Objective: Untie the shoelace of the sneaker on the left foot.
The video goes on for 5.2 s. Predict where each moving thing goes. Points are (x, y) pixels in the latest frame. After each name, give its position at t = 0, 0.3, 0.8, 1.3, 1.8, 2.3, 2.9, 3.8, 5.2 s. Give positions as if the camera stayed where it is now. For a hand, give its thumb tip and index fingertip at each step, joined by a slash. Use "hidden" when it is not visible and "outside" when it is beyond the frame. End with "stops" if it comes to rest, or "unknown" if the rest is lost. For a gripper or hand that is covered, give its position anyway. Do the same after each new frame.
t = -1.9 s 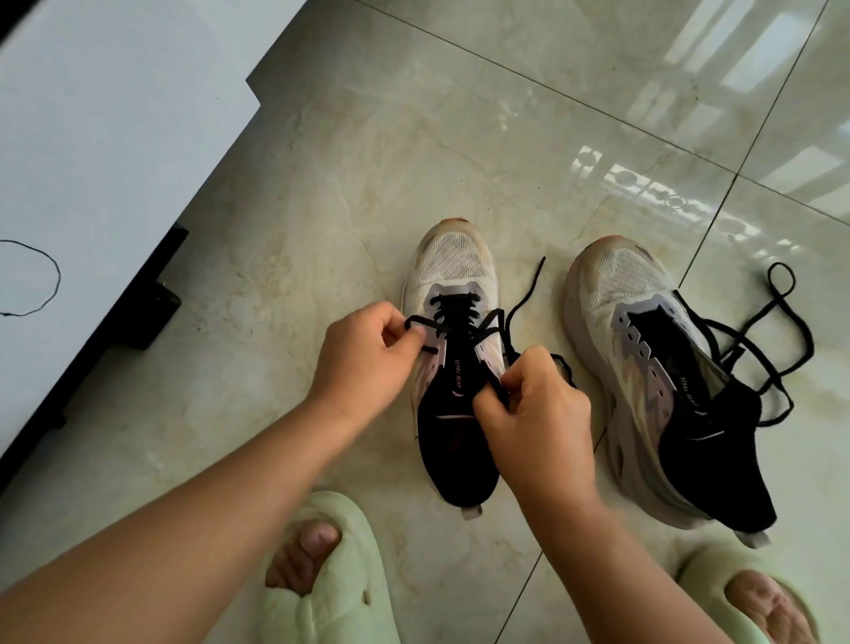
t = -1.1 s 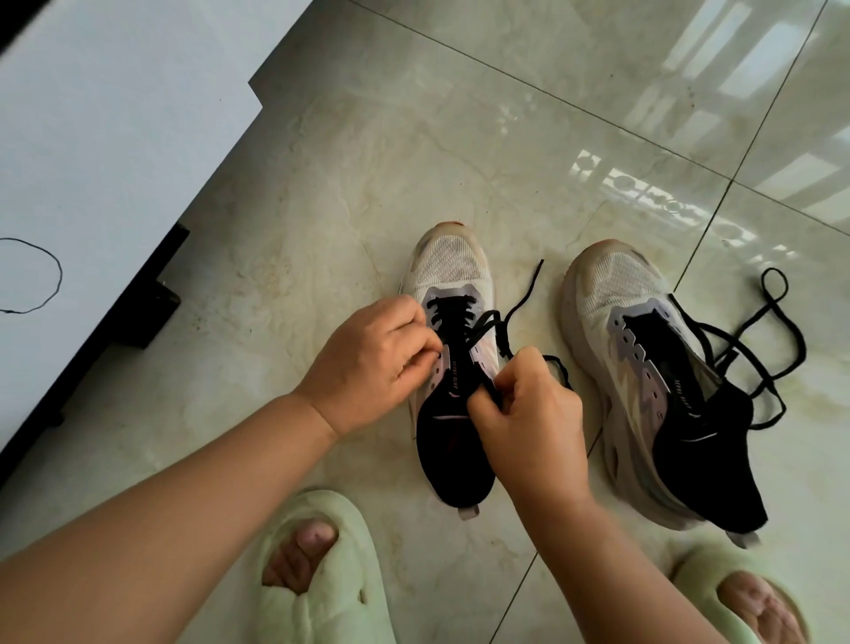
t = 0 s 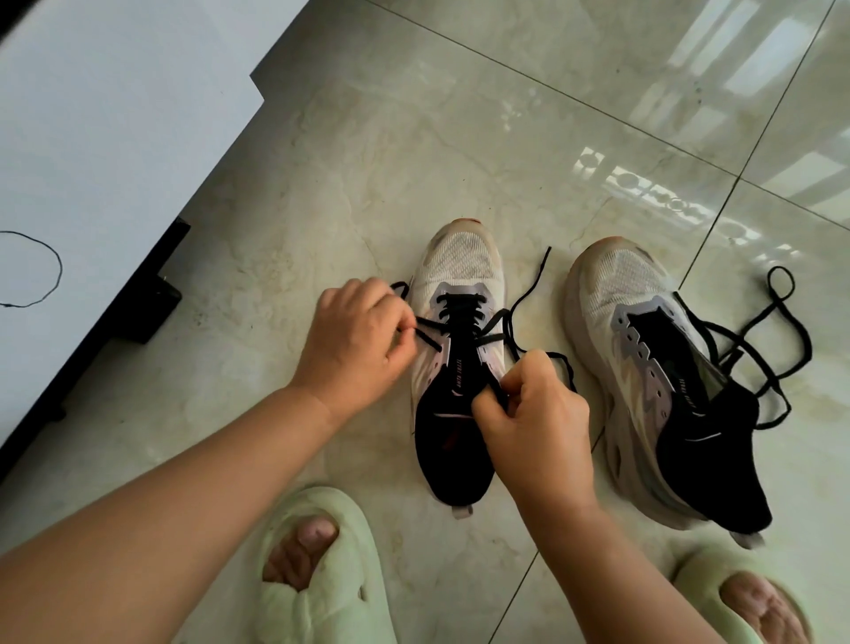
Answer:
white and black sneaker: (458, 363) (458, 363) (459, 363) (460, 362) (464, 368) (467, 384) (462, 388) stops
black shoelace: (462, 327) (450, 324) (464, 326) (465, 324) (470, 328) (475, 343) (471, 345) (457, 338) (489, 353)
left hand: (404, 330)/(398, 333) (336, 320)/(335, 318) (417, 338)/(415, 343) (428, 352)/(444, 327) (432, 349)/(433, 350) (437, 366)/(446, 354) (458, 384)/(444, 347) (437, 379)/(442, 357) (418, 380)/(435, 359)
right hand: (483, 387)/(506, 399) (482, 389)/(506, 400) (479, 388)/(504, 398) (481, 389)/(506, 396) (483, 393)/(507, 407) (471, 414)/(503, 437) (502, 341)/(492, 333) (478, 355)/(490, 369) (522, 345)/(531, 348)

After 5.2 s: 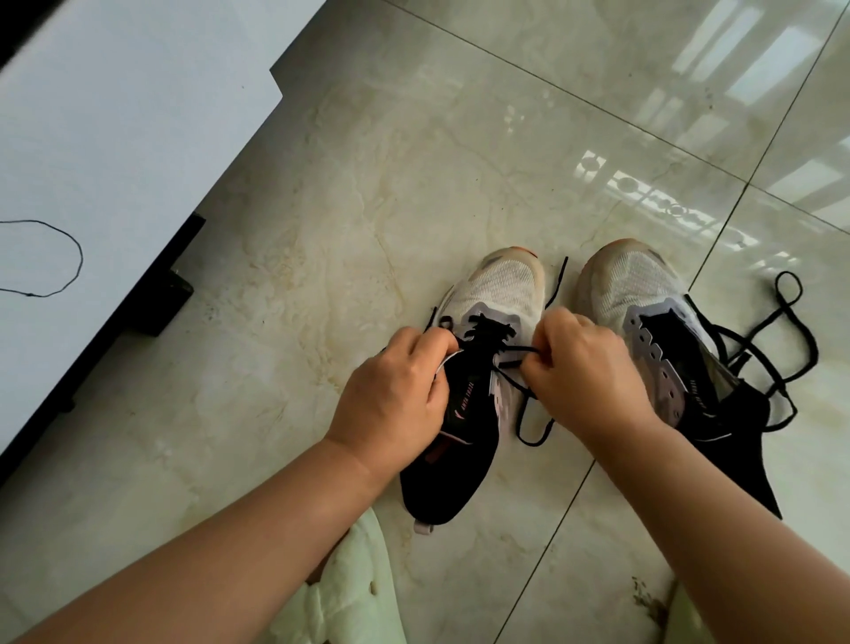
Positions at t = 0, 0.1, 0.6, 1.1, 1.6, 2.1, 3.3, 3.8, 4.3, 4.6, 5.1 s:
white and black sneaker: (471, 384) (472, 383) (469, 378) (460, 373) stops
black shoelace: (502, 351) (505, 348) (500, 331) (489, 337) (505, 347) (474, 327) (508, 353) (484, 337) (482, 336) (480, 336) (495, 341)
left hand: (432, 376)/(450, 356) (436, 378)/(451, 357) (431, 370)/(442, 348) (428, 366)/(434, 346) (423, 366)/(431, 344) (425, 365)/(433, 346) (423, 365)/(431, 348) (424, 365)/(432, 348) (425, 364)/(433, 347) (428, 363)/(434, 346) (458, 353)/(437, 338)
right hand: (535, 344)/(544, 346) (538, 341)/(548, 344) (497, 345)/(515, 367) (496, 356)/(497, 347) (545, 366)/(550, 370) (490, 346)/(489, 344) (542, 379)/(548, 385) (502, 346)/(510, 354) (492, 349)/(490, 339) (491, 348)/(492, 345) (511, 342)/(514, 340)

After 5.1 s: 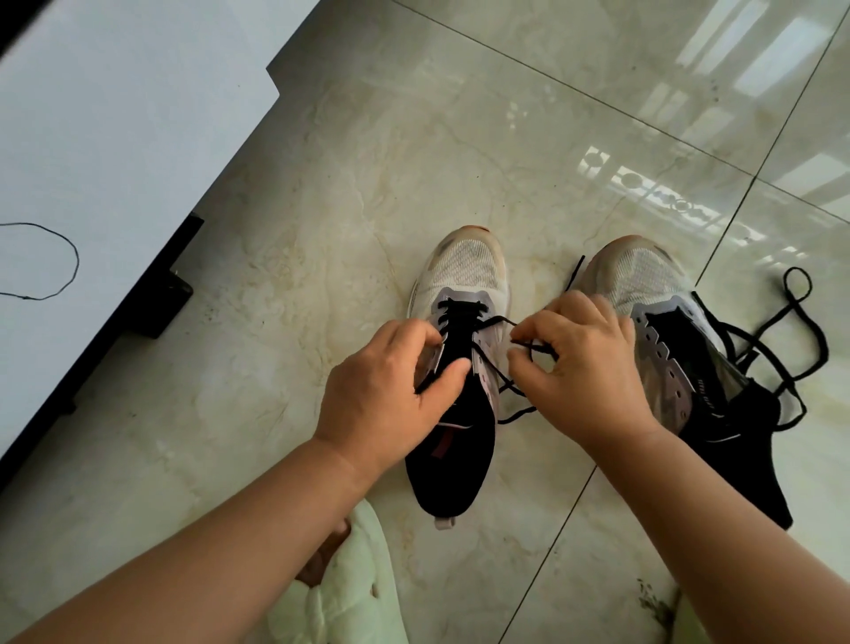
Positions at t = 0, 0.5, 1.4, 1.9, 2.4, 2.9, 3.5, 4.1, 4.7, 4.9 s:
black shoelace: (497, 341) (502, 324) (499, 321) (489, 331) (493, 329) (484, 328) (488, 326) (487, 330) (477, 332) (473, 329)
left hand: (459, 354)/(437, 339) (452, 329)/(449, 328) (441, 321)/(431, 330) (442, 332)/(424, 356) (417, 338)/(422, 333) (367, 314)/(364, 320) (417, 329)/(411, 336) (427, 333)/(426, 333) (422, 343)/(426, 324) (432, 332)/(428, 335)
right hand: (513, 342)/(516, 340) (462, 370)/(492, 374) (483, 376)/(503, 386) (479, 383)/(499, 390) (482, 385)/(502, 393) (481, 382)/(499, 393) stops

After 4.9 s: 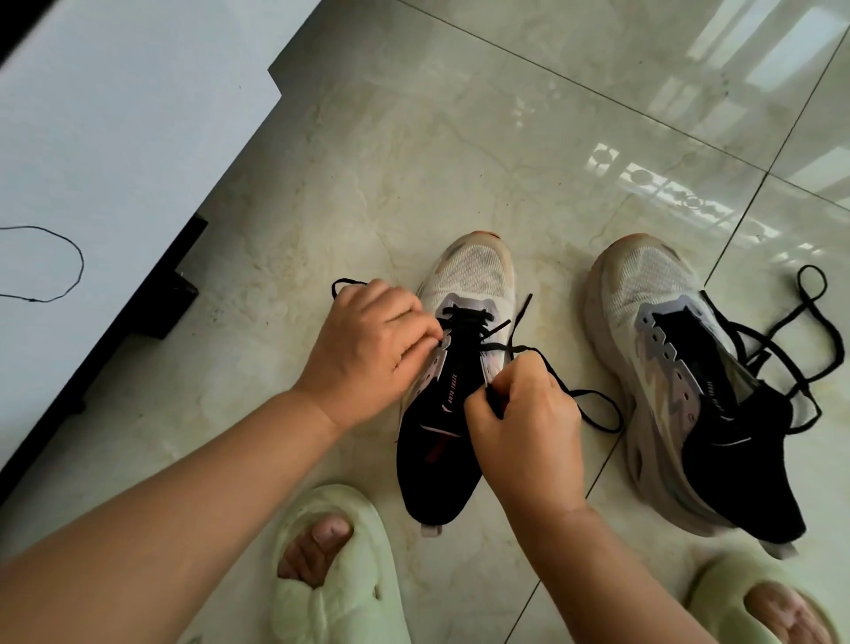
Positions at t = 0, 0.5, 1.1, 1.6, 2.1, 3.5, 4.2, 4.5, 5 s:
black shoelace: (475, 329) (471, 327) (474, 330) (471, 327) (462, 318) (484, 348) (492, 343) (491, 338) (504, 344)
left hand: (434, 333)/(429, 336) (418, 345)/(434, 324) (434, 349)/(442, 348) (420, 338)/(420, 338) (463, 379)/(442, 327) (425, 364)/(447, 328) (415, 362)/(436, 333) (419, 363)/(437, 335) (420, 368)/(437, 338)
right hand: (477, 386)/(498, 392) (477, 386)/(499, 394) (475, 387)/(497, 396) (472, 381)/(495, 392) (499, 322)/(481, 307) (501, 323)/(505, 325) (506, 331)/(523, 340) (504, 319)/(518, 345) (539, 336)/(551, 344)

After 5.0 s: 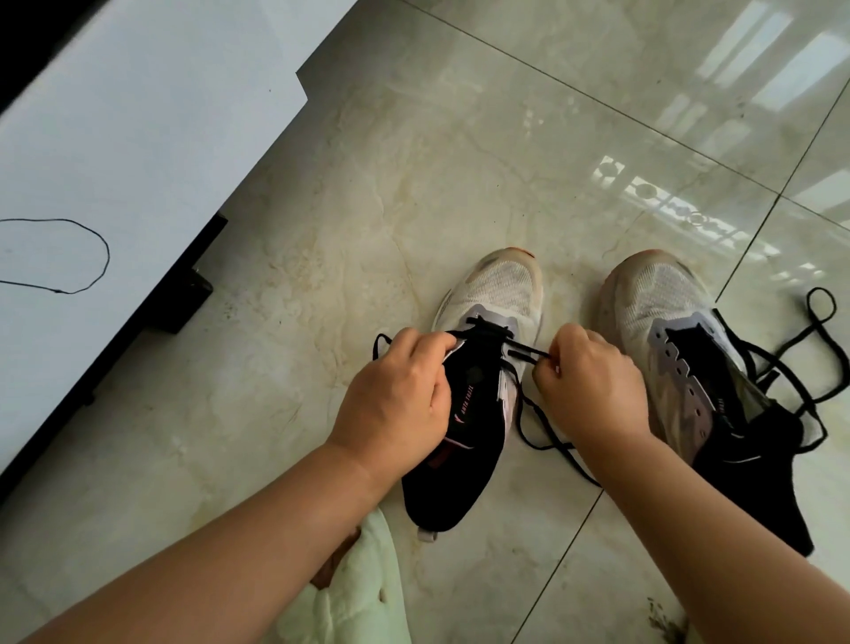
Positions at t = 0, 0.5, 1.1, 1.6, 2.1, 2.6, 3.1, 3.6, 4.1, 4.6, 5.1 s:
black shoelace: (517, 353) (509, 338) (517, 347) (501, 336) (517, 352) (498, 331) (522, 356) (501, 341) (524, 358) (507, 359) (515, 358)
left hand: (434, 374)/(452, 345) (437, 372)/(452, 342) (436, 373)/(451, 343) (435, 362)/(450, 333) (432, 364)/(445, 336) (434, 363)/(447, 335) (425, 370)/(442, 336) (429, 360)/(445, 325) (424, 360)/(439, 326) (427, 360)/(443, 329) (437, 362)/(451, 334)
right hand: (552, 347)/(563, 355) (504, 336)/(520, 356) (552, 359)/(566, 358) (515, 345)/(505, 327) (563, 367)/(569, 370) (511, 339)/(511, 334) (570, 383)/(577, 389) (505, 341)/(497, 333) (575, 355)/(582, 359) (511, 341)/(512, 348) (514, 343)/(515, 337)

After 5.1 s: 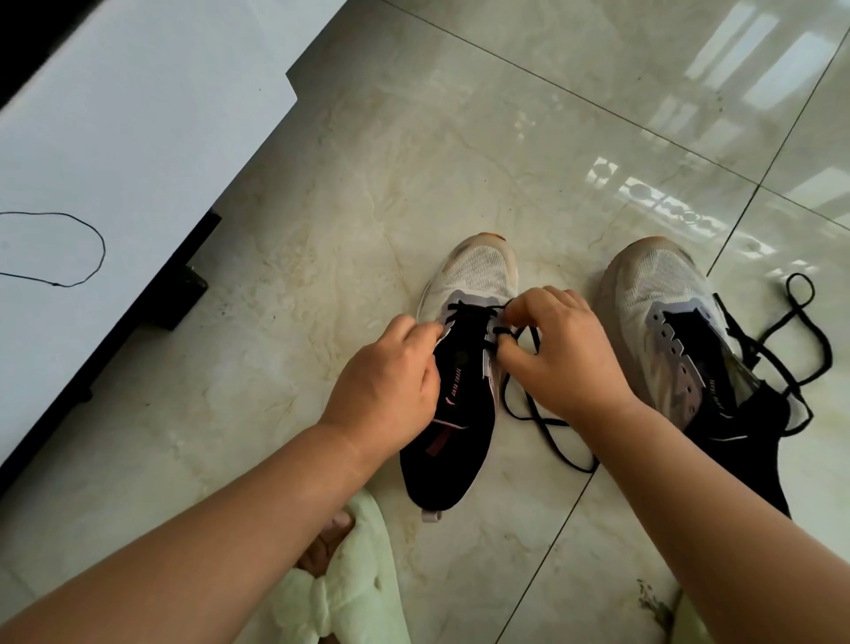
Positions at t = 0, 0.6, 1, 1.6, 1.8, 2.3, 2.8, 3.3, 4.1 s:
black shoelace: (502, 345) (510, 368) (494, 327) (514, 324) (519, 322) (510, 320) (503, 322) (504, 320) (497, 317)
left hand: (426, 351)/(440, 324) (426, 348)/(437, 320) (455, 304)/(443, 298) (455, 294)/(441, 297) (463, 300)/(438, 310) (444, 291)/(415, 308) (410, 277)/(400, 281) (443, 316)/(430, 335) (450, 305)/(415, 341)
right hand: (501, 331)/(502, 326) (497, 325)/(489, 328) (473, 342)/(515, 350) (505, 364)/(515, 367) (502, 363)/(514, 365) (507, 369)/(520, 370) (506, 370)/(520, 372) stops

